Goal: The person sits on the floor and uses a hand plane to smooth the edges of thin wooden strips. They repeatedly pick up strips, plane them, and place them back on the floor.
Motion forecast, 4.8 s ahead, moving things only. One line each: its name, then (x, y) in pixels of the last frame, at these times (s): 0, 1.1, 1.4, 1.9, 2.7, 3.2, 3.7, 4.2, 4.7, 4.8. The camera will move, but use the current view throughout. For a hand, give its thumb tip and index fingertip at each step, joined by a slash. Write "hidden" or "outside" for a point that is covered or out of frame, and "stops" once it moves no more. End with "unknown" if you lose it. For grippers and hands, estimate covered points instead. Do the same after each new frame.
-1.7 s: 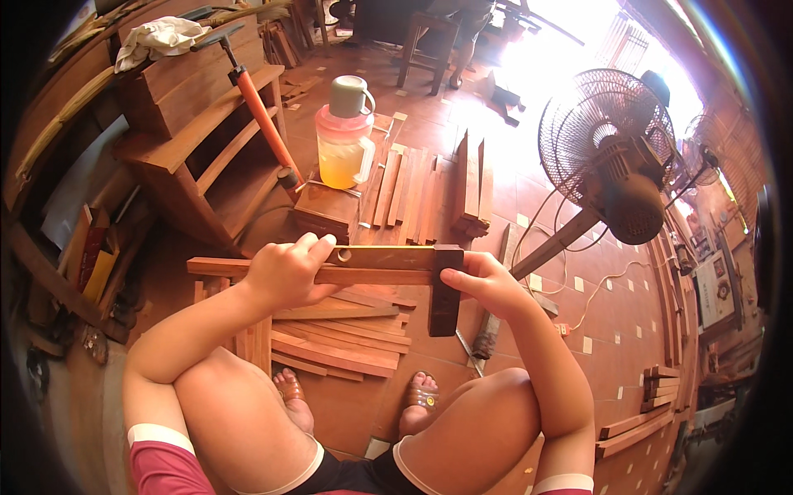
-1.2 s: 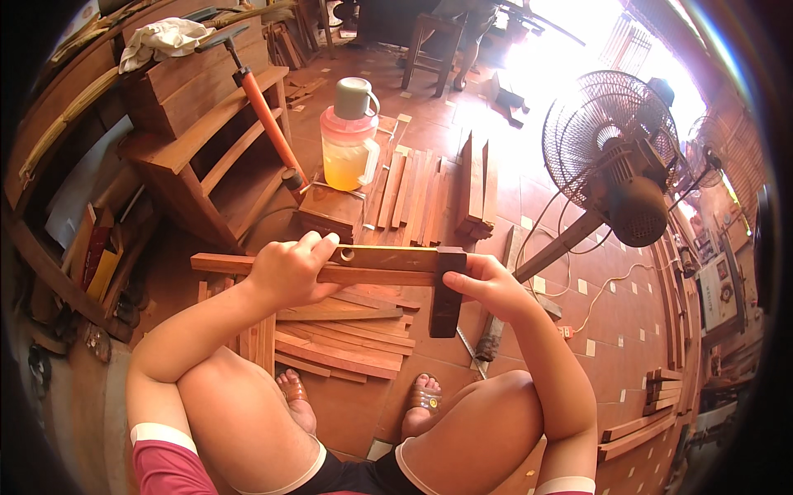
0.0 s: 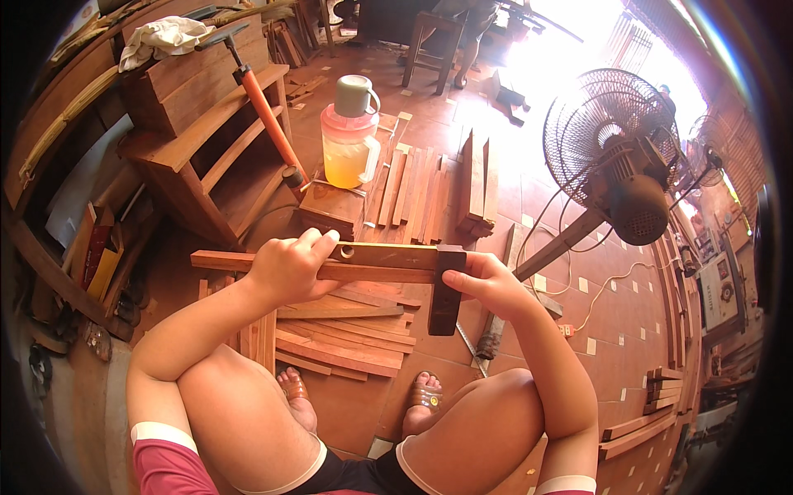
long thin wooden strip: (330, 271) (326, 274) (328, 271) (326, 270) (318, 271) (342, 288) (337, 285) (342, 290) (348, 298) (347, 298)
try square with dark handle: (430, 259) (422, 264) (423, 260) (424, 260) (431, 257) (440, 261) (454, 239) (439, 260) (449, 265) (447, 266)
left hand: (329, 283)/(333, 236) (338, 280)/(331, 238) (340, 277)/(332, 235) (333, 278)/(330, 234) (332, 280)/(326, 229) (356, 307)/(346, 279) (350, 300)/(341, 283) (356, 307)/(346, 284) (352, 313)/(339, 283) (351, 314)/(338, 284)
right hand: (443, 276)/(435, 269) (437, 280)/(428, 277) (436, 274)/(428, 274) (436, 274)/(429, 273) (452, 275)/(438, 265) (456, 274)/(446, 267) (472, 253)/(460, 248) (459, 267)/(446, 263) (472, 275)/(456, 266) (472, 275)/(455, 266)

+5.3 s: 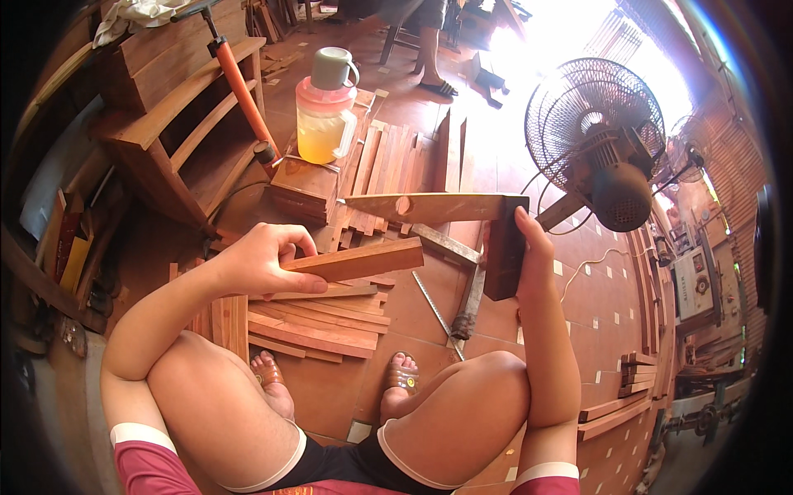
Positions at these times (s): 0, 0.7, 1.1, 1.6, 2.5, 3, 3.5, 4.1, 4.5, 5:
long thin wooden strip: (320, 267) (313, 265) (315, 264) (314, 260) (319, 271) (325, 281) (323, 278) (324, 285) stops
try square with dark handle: (488, 208) (497, 217) (485, 217) (455, 227) (423, 243) (433, 227) (419, 242) (413, 253) (419, 260) (429, 251)
left hand: (322, 289)/(309, 263) (320, 286)/(302, 258) (320, 284)/(307, 258) (324, 282)/(309, 248) (327, 293)/(312, 283) (332, 299)/(316, 251) (330, 294)/(321, 260) (318, 295)/(313, 278) (326, 296)/(318, 290) (317, 307)/(313, 293)
right hand: (516, 208)/(494, 217) (528, 216)/(510, 218) (514, 219)/(494, 212) (478, 230)/(461, 224) (436, 253)/(425, 248) (460, 227)/(444, 227) (445, 244)/(426, 240) (435, 259)/(419, 254) (424, 277)/(421, 261) (432, 269)/(428, 255)

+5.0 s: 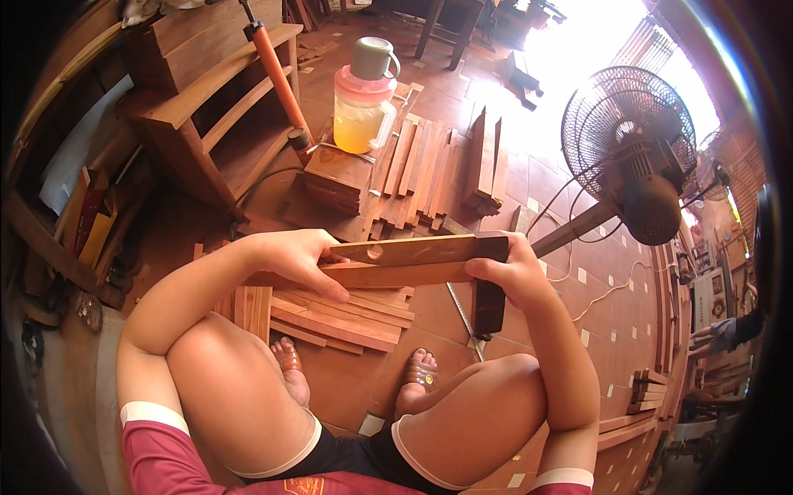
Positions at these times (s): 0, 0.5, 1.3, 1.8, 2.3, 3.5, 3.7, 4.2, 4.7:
long thin wooden strip: (357, 276) (353, 248) (358, 248) (358, 247) (358, 245) (357, 247) (359, 247) (356, 235) (349, 222)
try square with dark handle: (466, 249) (473, 236) (474, 238) (476, 238) (476, 237) (476, 239) (483, 233) (511, 216) (482, 230)
left hand: (348, 298)/(344, 283) (352, 268)/(351, 241) (352, 266)/(353, 240) unknown
right hand: (468, 267)/(464, 252) (477, 250)/(472, 241) (493, 227)/(479, 235) (494, 228)/(479, 236) (493, 227)/(479, 234) (478, 251)/(474, 239) (489, 239)/(483, 237) (517, 223)/(508, 230) (492, 238)/(479, 238)

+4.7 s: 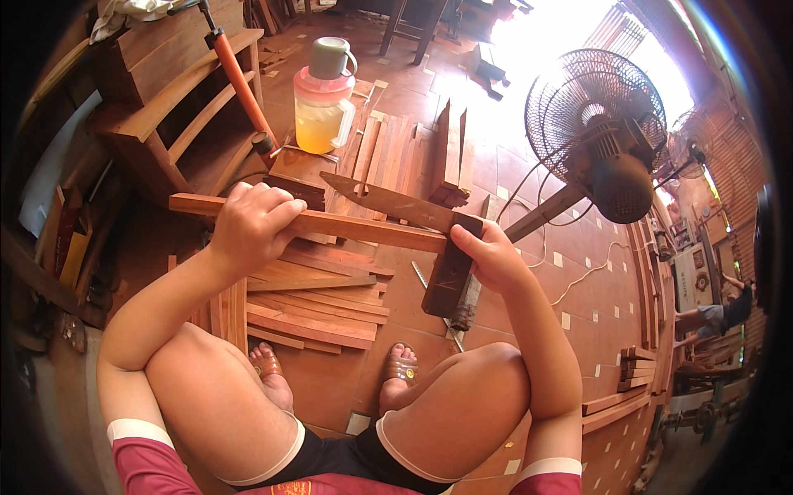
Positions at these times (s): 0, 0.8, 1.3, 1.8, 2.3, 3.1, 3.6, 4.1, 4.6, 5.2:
long thin wooden strip: (310, 222) (311, 224) (308, 224) (309, 225) (310, 228) (326, 256) (324, 260) (328, 272) (324, 272) (281, 241)
try square with dark handle: (444, 220) (438, 231) (438, 232) (438, 233) (433, 231) (438, 238) (427, 263) (429, 253) (424, 251) (371, 254)
left hand: (292, 224)/(298, 207) (293, 227)/(299, 210) (294, 225)/(301, 209) (293, 227)/(301, 210) (290, 229)/(299, 214) (310, 278)/(307, 257) (305, 293)/(292, 277) (309, 292)/(298, 275) (308, 292)/(300, 274) (248, 254)/(248, 239)
right hand: (454, 226)/(442, 228) (447, 234)/(437, 229) (448, 230)/(445, 228) (443, 239)/(436, 231) (429, 253)/(438, 225) (438, 263)/(438, 233) (430, 282)/(430, 253) (431, 271)/(430, 247) (431, 260)/(430, 252) (362, 246)/(364, 243)

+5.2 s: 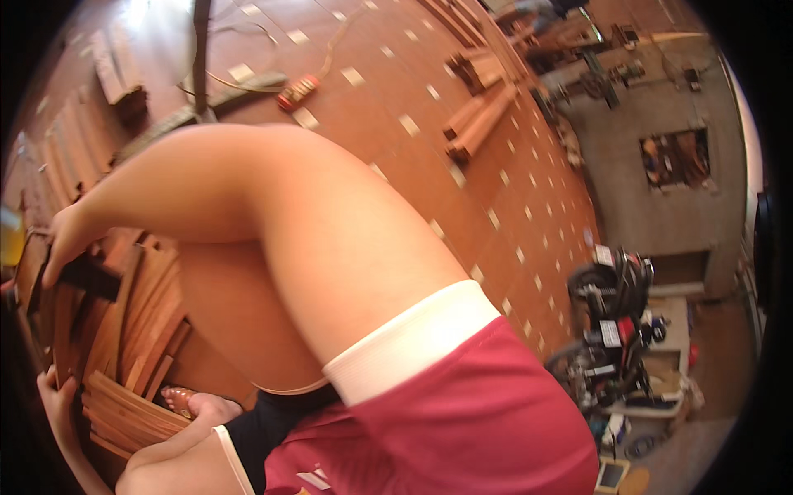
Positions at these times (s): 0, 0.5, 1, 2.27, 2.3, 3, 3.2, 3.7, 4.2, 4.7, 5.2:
long thin wooden strip: (66, 337) (57, 352) (49, 366) (68, 341) (67, 342) (66, 334) stops
try square with dark handle: (74, 272) hidden hidden (68, 228) (68, 227) (65, 221) (65, 223) (71, 214) (65, 220) stops
left hand: (69, 381)/(61, 370) (59, 392)/(51, 380) (60, 394)/(50, 381) (77, 366)/(72, 354) (76, 365)/(71, 354) (75, 358)/(70, 346) stops
right hand: (55, 290)/(69, 268) (47, 300)/(58, 284) (44, 300)/(52, 275) (66, 213)/(74, 219) (66, 212)/(74, 218) (61, 222)/(71, 209) (59, 221)/(71, 209) (63, 208)/(76, 200) (79, 231)/(71, 216) stops

